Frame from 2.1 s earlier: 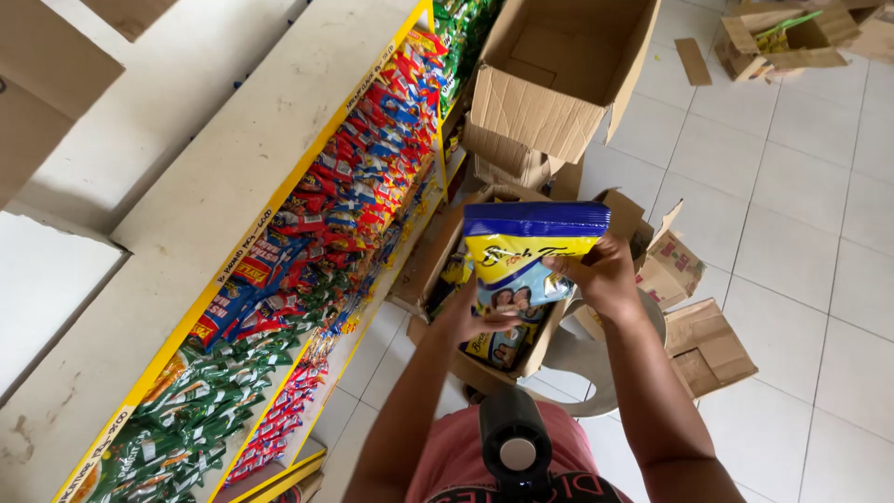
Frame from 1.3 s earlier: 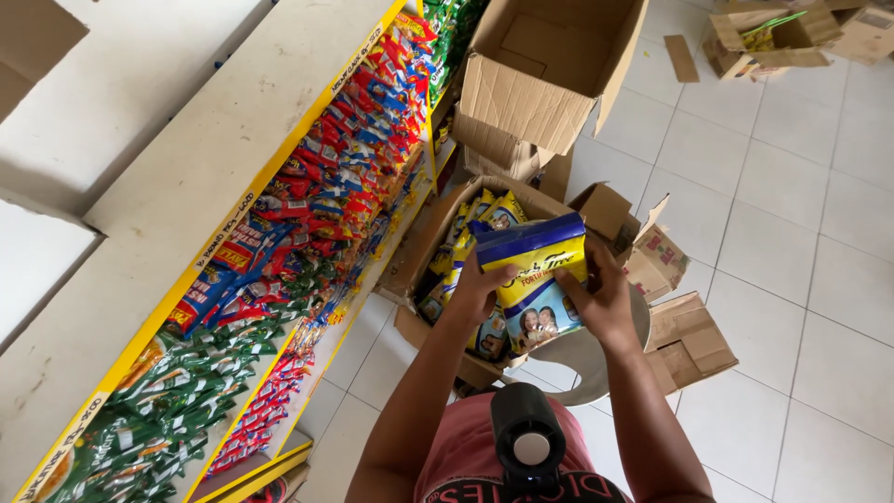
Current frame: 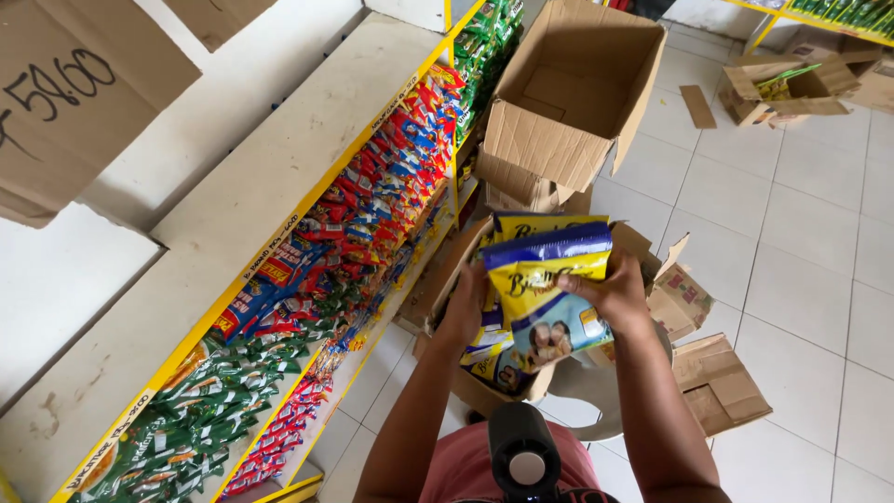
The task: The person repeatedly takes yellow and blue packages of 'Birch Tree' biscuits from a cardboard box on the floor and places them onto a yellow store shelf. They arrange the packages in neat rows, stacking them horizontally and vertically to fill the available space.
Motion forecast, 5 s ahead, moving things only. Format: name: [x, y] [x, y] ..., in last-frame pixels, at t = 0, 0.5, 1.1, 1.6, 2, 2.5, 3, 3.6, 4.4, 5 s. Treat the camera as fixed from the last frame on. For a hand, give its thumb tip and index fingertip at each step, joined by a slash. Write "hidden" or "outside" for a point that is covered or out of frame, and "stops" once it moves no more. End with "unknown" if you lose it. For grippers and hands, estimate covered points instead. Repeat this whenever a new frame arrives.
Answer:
bunch of yellow and blue Birch Tree packets: [549, 293] [504, 267] [521, 253] [523, 291] [521, 320] [524, 313] [484, 266] [411, 290] [94, 371] [55, 375]
left hand: [468, 265]/[505, 255] [474, 270]/[480, 252] [429, 286]/[442, 307] [460, 264]/[492, 262] [460, 269]/[496, 263] [413, 270]/[397, 254] [401, 293]/[435, 279] [355, 322]/[382, 286] [33, 441]/[80, 384] [186, 367]/[89, 444]
right hand: [558, 282]/[565, 257] [545, 281]/[562, 221] [548, 267]/[536, 250] [551, 316]/[540, 282] [535, 346]/[547, 255] [566, 324]/[535, 271] [511, 271]/[492, 240] [446, 293]/[426, 236] [104, 350]/[82, 331] [49, 310]/[41, 295]

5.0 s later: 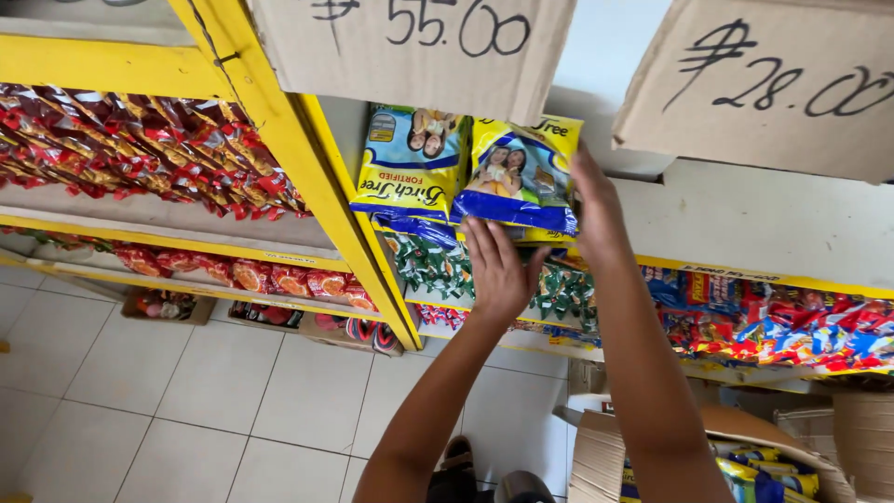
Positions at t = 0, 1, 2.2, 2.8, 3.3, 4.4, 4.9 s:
bunch of yellow and blue Birch Tree packets: [520, 176] [523, 153] [514, 174] [519, 188] [526, 186] [529, 171] [507, 155]
left hand: [547, 253]/[485, 226] [512, 194]/[478, 149] [473, 200]/[434, 159] [481, 203]/[470, 162] [467, 207]/[451, 164] [462, 217]/[437, 183] [581, 281]/[575, 248]
right hand: [579, 153]/[568, 133] [570, 172]/[558, 146] [524, 201]/[547, 155] [495, 161]/[504, 143] [496, 155]/[504, 143] [542, 146]/[545, 123] [667, 265]/[692, 234]

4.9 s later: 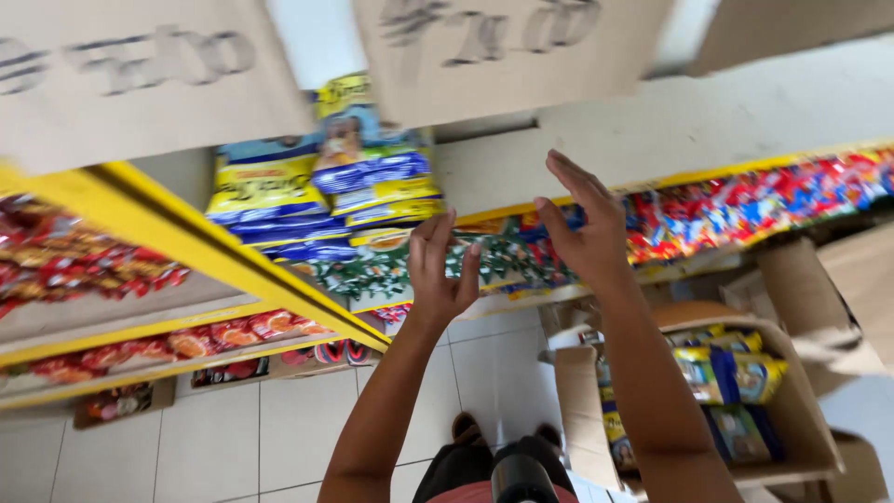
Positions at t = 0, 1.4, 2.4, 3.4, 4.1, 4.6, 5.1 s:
yellow and blue Birch Tree packets: hidden [653, 366] [655, 370] [652, 346] [431, 225] [242, 140] [245, 166]
left hand: [471, 240]/[448, 211] [593, 425]/[579, 386] [609, 428]/[595, 399] [633, 343]/[629, 335] [432, 331]/[344, 233] [212, 185]/[166, 145] [227, 203]/[187, 172]
right hand: [541, 198]/[551, 161] [622, 441]/[635, 420] [678, 383]/[685, 382] [685, 347]/[685, 324] [475, 322]/[509, 197] [270, 171]/[278, 83] [274, 199]/[278, 130]

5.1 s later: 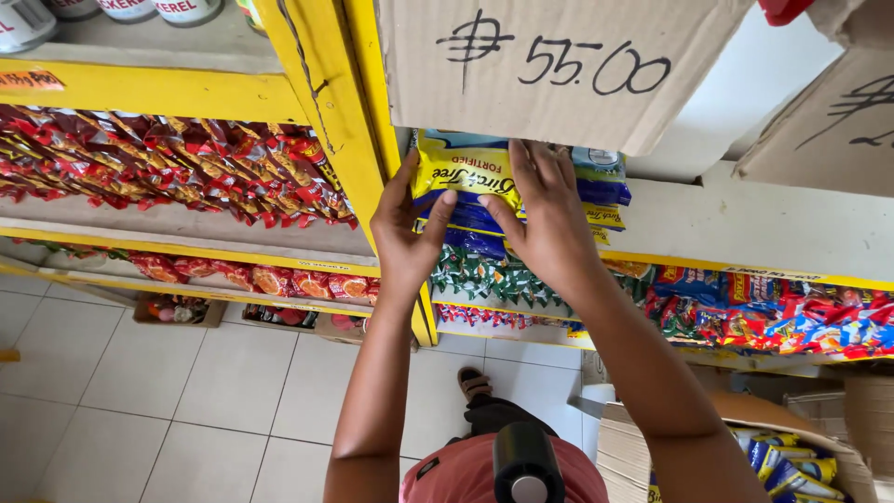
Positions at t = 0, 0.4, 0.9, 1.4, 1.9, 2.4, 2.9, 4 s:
yellow and blue Birch Tree packets: [467, 162] [469, 153] [467, 144] [493, 133] stops
left hand: [448, 191]/[420, 153] [443, 172]/[423, 145] [435, 169]/[415, 141] [443, 207]/[413, 187] [621, 316]/[617, 302] [669, 413]/[669, 410] [635, 468]/[625, 464] [651, 448]/[632, 443]
right hand: [485, 199]/[517, 143] [488, 183]/[501, 136] [479, 192]/[504, 123] [591, 231]/[619, 192] [733, 345]/[757, 323] [739, 451]/[751, 444] [692, 501]/[692, 495] [687, 464]/[690, 473]

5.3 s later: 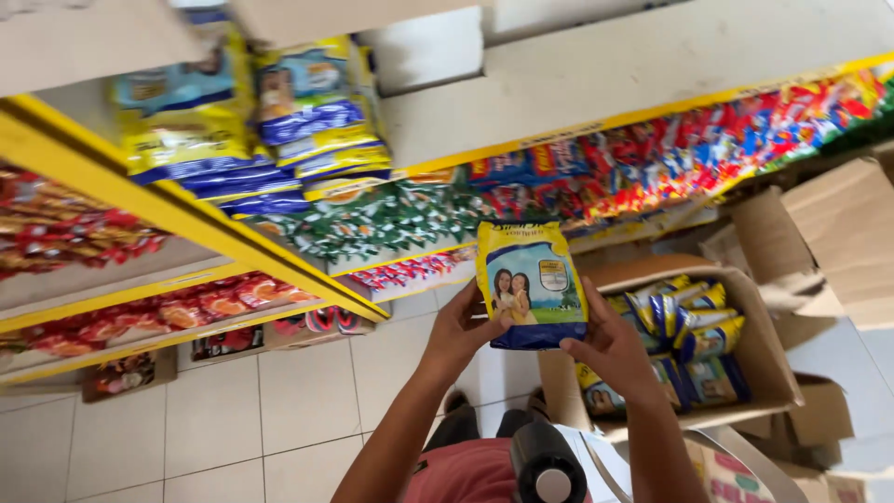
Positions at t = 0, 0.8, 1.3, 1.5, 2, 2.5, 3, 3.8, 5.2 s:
yellow and blue Birch Tree packets: [531, 286] [292, 93] [311, 109] [315, 114] [304, 97] stops
yellow and blue Birch Tree packets: [595, 383] [595, 383] [595, 383] [595, 383] [595, 383] [595, 383] [595, 383] [589, 372] [622, 318]
left hand: [508, 324]/[496, 274] [277, 125]/[248, 79] [323, 156]/[268, 116] [333, 161]/[278, 119] [270, 198]/[215, 166] [434, 240]/[415, 203] [584, 292]/[586, 271] [582, 370]/[574, 339] [558, 309]/[583, 327]
right hand: [567, 342]/[585, 281] [381, 154]/[395, 59] [376, 137]/[394, 49] [380, 142]/[393, 53] [413, 139]/[428, 82] [533, 228]/[555, 189] [664, 332]/[684, 315] [605, 384]/[615, 370] [643, 345]/[647, 321]

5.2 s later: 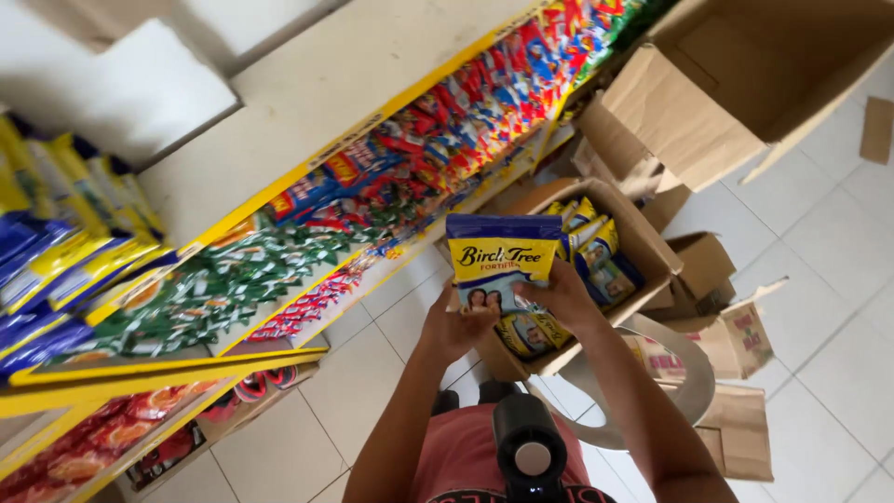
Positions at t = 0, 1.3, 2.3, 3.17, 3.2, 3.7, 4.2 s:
yellow and blue Birch Tree packets: [501, 265] [410, 330] [387, 363] [275, 385] [264, 389] outside outside
left hand: [449, 280]/[478, 286] [399, 377]/[358, 321] [336, 410]/[330, 385] [297, 437]/[262, 378] [287, 442]/[254, 385] [19, 499]/outside outside
right hand: [519, 288]/[517, 263] [442, 338]/[430, 289] [463, 307]/[432, 284] [367, 372]/[346, 322] [361, 381]/[338, 326] [193, 405]/[141, 331] outside

